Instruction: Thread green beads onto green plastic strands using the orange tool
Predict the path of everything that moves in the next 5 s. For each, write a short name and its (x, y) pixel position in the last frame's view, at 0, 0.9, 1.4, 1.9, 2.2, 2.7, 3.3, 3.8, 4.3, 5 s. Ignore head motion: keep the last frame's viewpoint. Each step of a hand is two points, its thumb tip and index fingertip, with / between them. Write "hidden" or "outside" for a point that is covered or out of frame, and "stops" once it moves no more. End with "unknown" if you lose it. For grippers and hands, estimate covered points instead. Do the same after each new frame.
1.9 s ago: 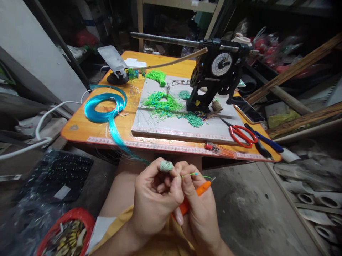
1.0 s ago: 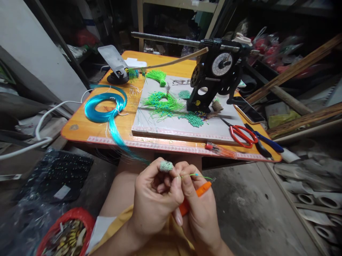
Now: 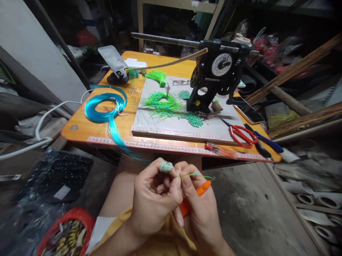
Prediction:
orange-handled needle tool: (199, 192) (198, 192) (199, 192) (199, 192) (200, 192) (202, 192) (206, 191) (201, 193) (206, 194) (208, 196)
green plastic strand: (193, 174) (192, 174) (193, 175) (193, 175) (194, 177) (197, 177) (203, 174) (201, 177) (190, 172) (196, 172)
left hand: (183, 180)/(172, 181) (185, 179)/(174, 182) (184, 180)/(174, 182) (179, 180)/(173, 182) (180, 182)/(174, 183) (175, 180)/(177, 184) (175, 183)/(174, 171) (169, 182)/(167, 186) (168, 179)/(166, 186) (186, 182)/(181, 188)
right hand: (183, 174)/(181, 182) (181, 174)/(178, 181) (182, 173)/(178, 181) (182, 175)/(178, 181) (183, 176)/(180, 181) (182, 177)/(180, 181) (181, 175)/(181, 180) (179, 178)/(176, 182) (193, 174)/(177, 167) (187, 177)/(174, 172)

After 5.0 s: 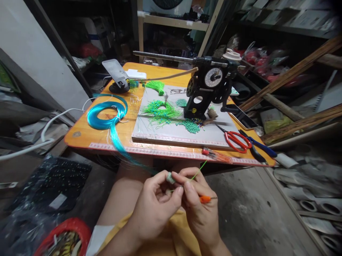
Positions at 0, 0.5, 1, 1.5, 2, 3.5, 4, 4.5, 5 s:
orange-handled needle tool: (205, 199) (210, 195) (203, 199) (203, 198) (199, 198) (197, 196) (197, 192) (195, 194) (193, 134)
green plastic strand: (193, 176) (187, 185) (193, 184) (201, 181) (197, 182) (191, 180) (187, 176) (182, 178) (160, 163)
left hand: (183, 186)/(180, 192) (179, 190)/(177, 188) (172, 184)/(169, 191) (169, 185)/(167, 187) (169, 188)/(165, 187) (168, 188)/(166, 178) (166, 185)/(169, 189) (164, 177)/(168, 173) (161, 165)/(161, 158)
right hand: (185, 181)/(172, 176) (189, 178)/(179, 177) (177, 184)/(172, 187) (178, 182)/(175, 189) (176, 181)/(174, 190) (173, 183)/(173, 194) (174, 180)/(172, 188) (169, 183)/(174, 195) (183, 131)/(180, 130)

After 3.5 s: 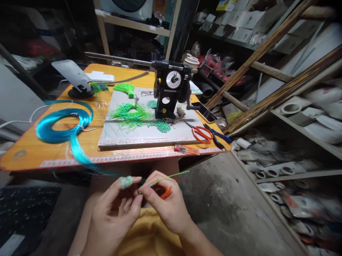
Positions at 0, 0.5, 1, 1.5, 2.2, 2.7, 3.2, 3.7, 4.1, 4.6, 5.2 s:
orange-handled needle tool: (166, 193) (166, 189) (163, 192) (163, 134) (164, 136) (166, 136) (171, 156) (174, 172) (173, 174) (172, 176) (169, 180)
green plastic strand: (161, 179) (157, 176) (152, 180) (129, 168) (134, 170) (138, 171) (140, 174) (144, 182) (143, 183) (147, 183) (135, 183)
left hand: (139, 192)/(138, 182) (138, 190)/(140, 194) (134, 182)/(139, 177) (131, 171)/(130, 164) (132, 173)/(130, 174) (134, 176)/(132, 182) (137, 177)/(134, 186) (143, 184)/(137, 194) (143, 184)/(137, 194) (144, 185)/(145, 183) (138, 181)/(133, 173)
right hand: (142, 187)/(144, 197) (143, 183)/(143, 191) (138, 188)/(145, 199) (153, 132)/(150, 132) (158, 134)/(156, 137) (160, 136)/(157, 138) (152, 151)/(151, 154) (147, 176)/(153, 167) (145, 180)/(150, 169) (150, 179)/(149, 182) (143, 189)/(153, 176)

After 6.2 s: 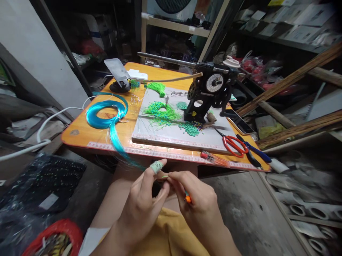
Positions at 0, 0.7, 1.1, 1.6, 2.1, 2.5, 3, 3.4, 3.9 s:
orange-handled needle tool: (188, 198) (205, 202) (212, 200) (199, 197) (198, 197) (192, 200) (188, 207) (182, 199) (177, 186)
green plastic strand: (165, 178) (172, 178) (173, 173) (172, 177) (172, 180) (164, 178) (164, 178) (163, 174) (171, 180)
left hand: (163, 181)/(163, 163) (184, 210)/(168, 158) (163, 174)/(165, 176) (169, 180)/(173, 182) (170, 181)/(170, 188) (165, 175)/(160, 180) (166, 173)/(161, 179) (163, 172)/(158, 175) (168, 183)/(165, 188)
right hand: (175, 181)/(166, 180) (190, 177)/(179, 170) (192, 175)/(186, 170) (180, 183)/(174, 187) (178, 184)/(173, 184) (169, 191)/(163, 190) (161, 203)/(161, 213) (167, 195)/(166, 187) (166, 183)/(166, 184)

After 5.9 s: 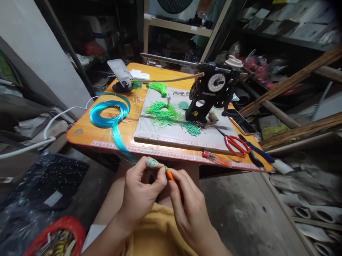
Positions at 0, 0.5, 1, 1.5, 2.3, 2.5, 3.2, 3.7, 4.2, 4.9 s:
orange-handled needle tool: (171, 177) (172, 181) (178, 187) (265, 147) (258, 187) (206, 197) (198, 197) (195, 200) (196, 195) (194, 190)
green plastic strand: (166, 169) (165, 174) (166, 176) (158, 167) (167, 174) (170, 180) (160, 184) (159, 181) (160, 180) (173, 177)
blue and black pliers: (255, 151) (255, 151) (255, 151) (255, 151) (254, 178) (197, 195) (188, 193) (186, 194) (185, 190) (186, 186)
left hand: (163, 169)/(160, 172) (166, 174)/(161, 180) (162, 177)/(158, 183) (150, 167)/(146, 177) (159, 175)/(157, 183) (160, 186)/(160, 190) (171, 181)/(172, 183) (170, 179)/(170, 185) (171, 177)/(167, 183) (168, 186)/(169, 208)
right hand: (173, 185)/(163, 173) (172, 187)/(164, 181) (178, 189)/(175, 177) (260, 157)/(256, 143) (254, 179)/(240, 170) (199, 202)/(192, 200) (191, 200)/(186, 198) (190, 203)/(184, 193) (189, 199)/(184, 195) (188, 194)/(182, 190)

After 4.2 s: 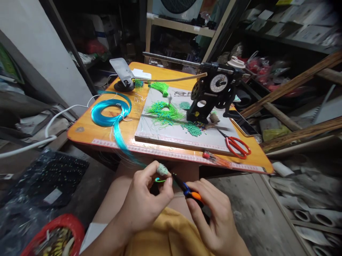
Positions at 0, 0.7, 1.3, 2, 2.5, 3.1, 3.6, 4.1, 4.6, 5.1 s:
orange-handled needle tool: (196, 196) (194, 191) (195, 191) (192, 191) (265, 148) (231, 195) (196, 207) (240, 142) (220, 162) (188, 194)
green plastic strand: (160, 180) (174, 177) (174, 175) (173, 174) (175, 170) (170, 173) (170, 181) (172, 175) (169, 170) (175, 182)
blue and black pliers: (186, 191) (187, 186) (188, 188) (186, 186) (255, 148) (263, 155) stops
red-handled scissors: (235, 144) (235, 144) (235, 144) (235, 144) (235, 144) (220, 196) (192, 209) (238, 143) (237, 140) (237, 140)
red translucent lighter: (216, 159) (216, 159) (216, 159) (216, 159) (216, 159) (216, 159) (216, 159) (216, 159) (216, 159) (192, 193)
left hand: (172, 177)/(168, 183) (169, 185)/(169, 208) (168, 172)/(165, 200) (168, 182)/(170, 201) (170, 176)/(169, 188) (166, 173)/(177, 189) (167, 180)/(168, 205) (168, 175)/(171, 196) (166, 171)/(169, 190) (175, 184)/(173, 205)
right hand: (190, 199)/(185, 195) (188, 194)/(182, 191) (188, 196)/(181, 190) (187, 194)/(180, 192) (257, 144)/(256, 145) (213, 190)/(206, 172) (176, 214)/(174, 214) (233, 147)/(231, 135) (217, 159)/(213, 155) (191, 175)/(176, 194)

